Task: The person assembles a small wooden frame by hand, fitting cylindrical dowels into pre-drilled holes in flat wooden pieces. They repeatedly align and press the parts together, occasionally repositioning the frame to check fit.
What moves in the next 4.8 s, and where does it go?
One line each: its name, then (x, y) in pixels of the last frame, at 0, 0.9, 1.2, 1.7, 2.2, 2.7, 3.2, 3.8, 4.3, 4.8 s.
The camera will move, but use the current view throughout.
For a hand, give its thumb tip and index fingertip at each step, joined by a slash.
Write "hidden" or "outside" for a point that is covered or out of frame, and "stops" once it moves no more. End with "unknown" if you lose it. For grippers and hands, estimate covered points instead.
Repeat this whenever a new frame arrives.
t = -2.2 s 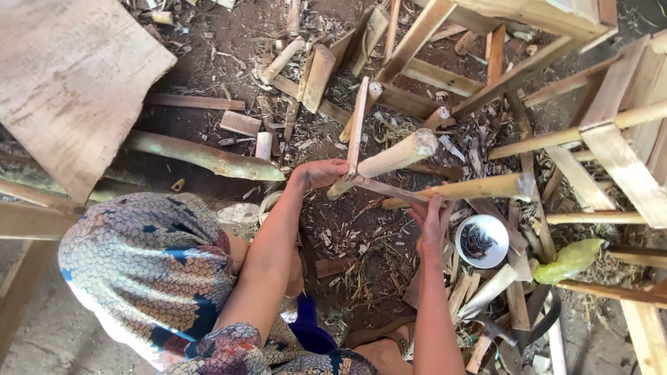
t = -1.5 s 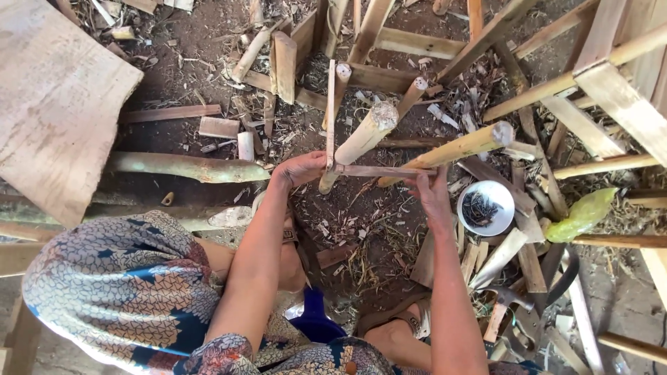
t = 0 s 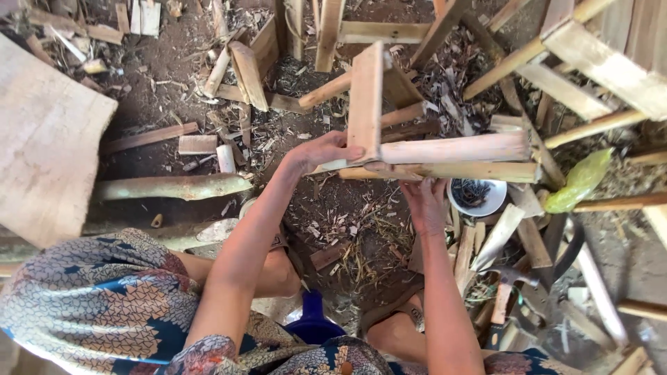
wooden frame of two long poles with a crosspiece: (417, 158) (373, 189) (369, 190) (376, 193) (374, 195) (377, 195) (377, 196) (377, 193) (381, 194) (383, 194)
wooden frame of two short dowels with flat planks: (370, 99) (379, 132) (381, 132) (385, 132) (383, 133) (384, 133) (382, 134) (380, 133) (383, 134) (386, 133)
left hand: (360, 154)/(365, 147) (378, 186)/(359, 179) (375, 185)/(361, 181) (383, 172)/(360, 184) (387, 180)/(366, 185) (387, 178)/(366, 185) (390, 177)/(366, 176) (382, 169)/(365, 177) (385, 177)/(366, 165) (386, 177)/(368, 159)
right hand: (428, 178)/(444, 164) (428, 161)/(421, 162) (383, 157)/(387, 152) (388, 146)/(402, 140) (385, 152)/(395, 143) (410, 151)/(420, 146) (362, 197)/(396, 194) (364, 195)/(391, 187) (367, 195)/(393, 190) (362, 189)/(399, 189)

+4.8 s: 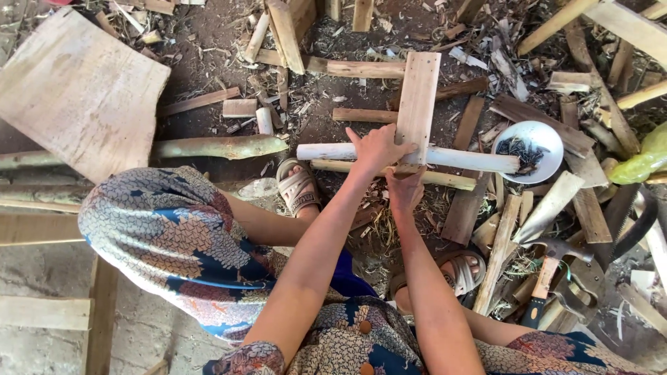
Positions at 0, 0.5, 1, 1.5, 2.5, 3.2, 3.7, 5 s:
wooden frame of two short dowels with flat planks: (413, 99) (411, 100) (415, 99) (414, 97) (419, 92) (468, 90) (444, 112) (554, 84)
left hand: (411, 147)/(393, 129) (413, 148)/(393, 127) (414, 149)/(394, 120) (414, 144)/(395, 121) (414, 181)/(396, 149) (411, 174)/(397, 149) (410, 179)/(399, 136) (418, 166)/(394, 153)
right hand: (387, 161)/(427, 163) (390, 166)/(427, 167) (404, 170)/(426, 173) (424, 121)/(448, 113) (426, 96)/(427, 98) (499, 99)/(502, 89) (464, 86)/(439, 83) (557, 70)/outside

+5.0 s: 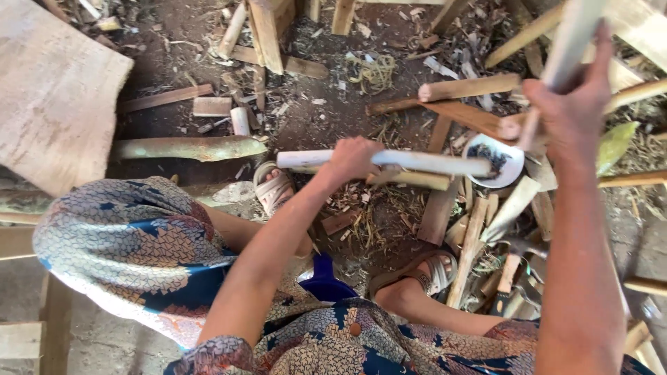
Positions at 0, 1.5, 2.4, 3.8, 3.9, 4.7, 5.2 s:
wooden frame of two long poles with a crosspiece: (381, 168) (361, 101) (371, 122) (346, 117) (344, 115) (341, 110) (337, 114)
wooden frame of two short dowels with flat planks: (521, 99) (562, 147) (404, 159) (372, 168) (371, 167) (362, 155) (359, 158)
left hand: (395, 171)/(372, 157) (388, 85)/(351, 92) (336, 104)/(316, 129) (277, 88)/(277, 109) (279, 85)/(279, 106) (282, 81)/(286, 103) (313, 106)/(308, 96)
right hand: (523, 86)/(603, 18) (544, 157)/(605, 92) (389, 176)/(420, 134) (339, 173)/(388, 143) (339, 169)/(388, 141) (340, 151)/(379, 129) (339, 153)/(377, 133)

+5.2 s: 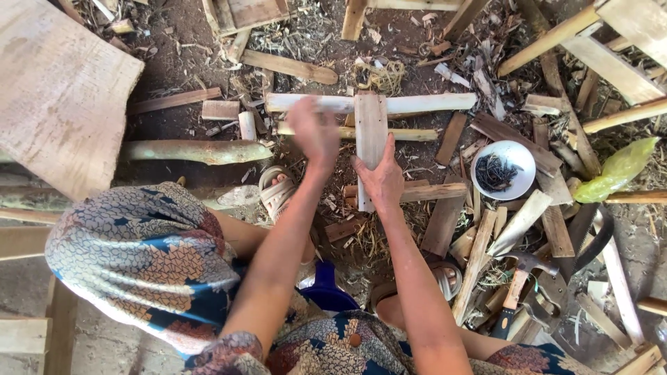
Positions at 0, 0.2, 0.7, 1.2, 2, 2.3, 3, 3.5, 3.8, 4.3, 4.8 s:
left hand: (327, 104)/(322, 93) (352, 114)/(362, 87) (358, 119)/(361, 95) (357, 118)/(361, 93) (359, 95)/(362, 89) (359, 95)/(363, 87) (365, 91)/(365, 86) (364, 91)/(366, 89) (363, 89)/(367, 90) (362, 88)/(368, 83) (354, 100)/(364, 100)
right hand: (352, 153)/(392, 134) (357, 157)/(393, 137) (363, 152)/(400, 137) (356, 154)/(396, 137) (350, 152)/(393, 132) (355, 156)/(398, 129) (467, 183)/(459, 180) (461, 186)/(454, 184) (458, 184)/(450, 184) (513, 186)/(527, 193) (614, 100)/(616, 72)

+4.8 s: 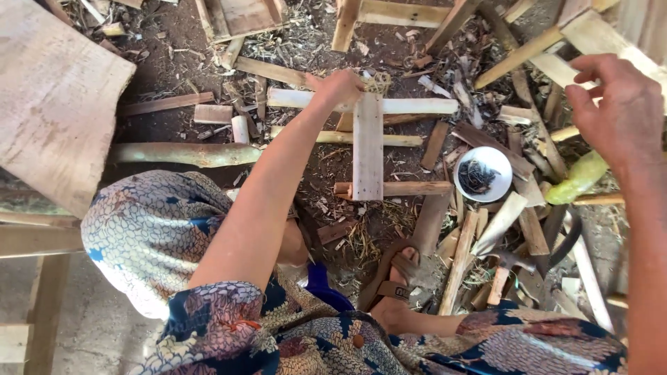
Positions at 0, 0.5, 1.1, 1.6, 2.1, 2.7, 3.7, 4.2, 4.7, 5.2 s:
wooden frame of two long poles with a crosspiece: (348, 117) (350, 116) (341, 119) (349, 114) (363, 104) (404, 73) (421, 75) (406, 79) stops
wooden frame of two short dowels with flat planks: (369, 156) (371, 159) (366, 166) (371, 157) (374, 159) (398, 176) (410, 169) (400, 168) (398, 162) (397, 162)
left hand: (348, 97)/(358, 98) (353, 99)/(358, 102) (358, 119)/(357, 106) (367, 100)/(368, 99) (374, 95)/(376, 95) (449, 114)/(437, 113) (423, 92)/(462, 91) (374, 77)/(379, 51) (368, 91)/(371, 45) (364, 88)/(356, 43)
right hand: (578, 90)/(578, 66) (426, 115)/(414, 89) (385, 126)/(372, 97) (409, 138)/(408, 130) (378, 158)/(377, 158) (403, 161)/(411, 149) (430, 112)/(438, 102) (429, 111)/(441, 102) (431, 101)/(444, 90) (423, 107)/(437, 89)

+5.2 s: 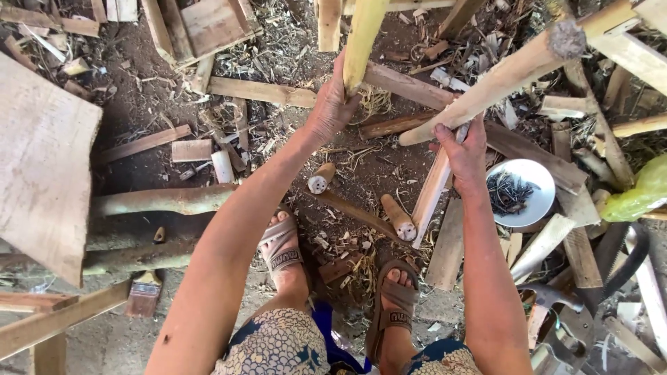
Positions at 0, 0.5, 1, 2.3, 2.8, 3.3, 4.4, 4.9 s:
wooden frame of two long poles with a crosspiece: (409, 87) (409, 87) (409, 89) (441, 80) (351, 94) (261, 88) (420, 112) (419, 117)
wooden frame of two short dowels with flat planks: (400, 211) (401, 211) (402, 208) (364, 257) stops
left hand: (362, 96)/(345, 41) (355, 102)/(344, 43) (358, 109)/(347, 53) (381, 119)/(369, 72) unknown
right hand: (437, 129)/(459, 100) (426, 126)/(458, 101) (435, 125)/(469, 83) (489, 97)/(522, 82) (434, 80)/(453, 55) (401, 149)/(418, 113) (437, 143)/(443, 135) (435, 140)/(440, 130)

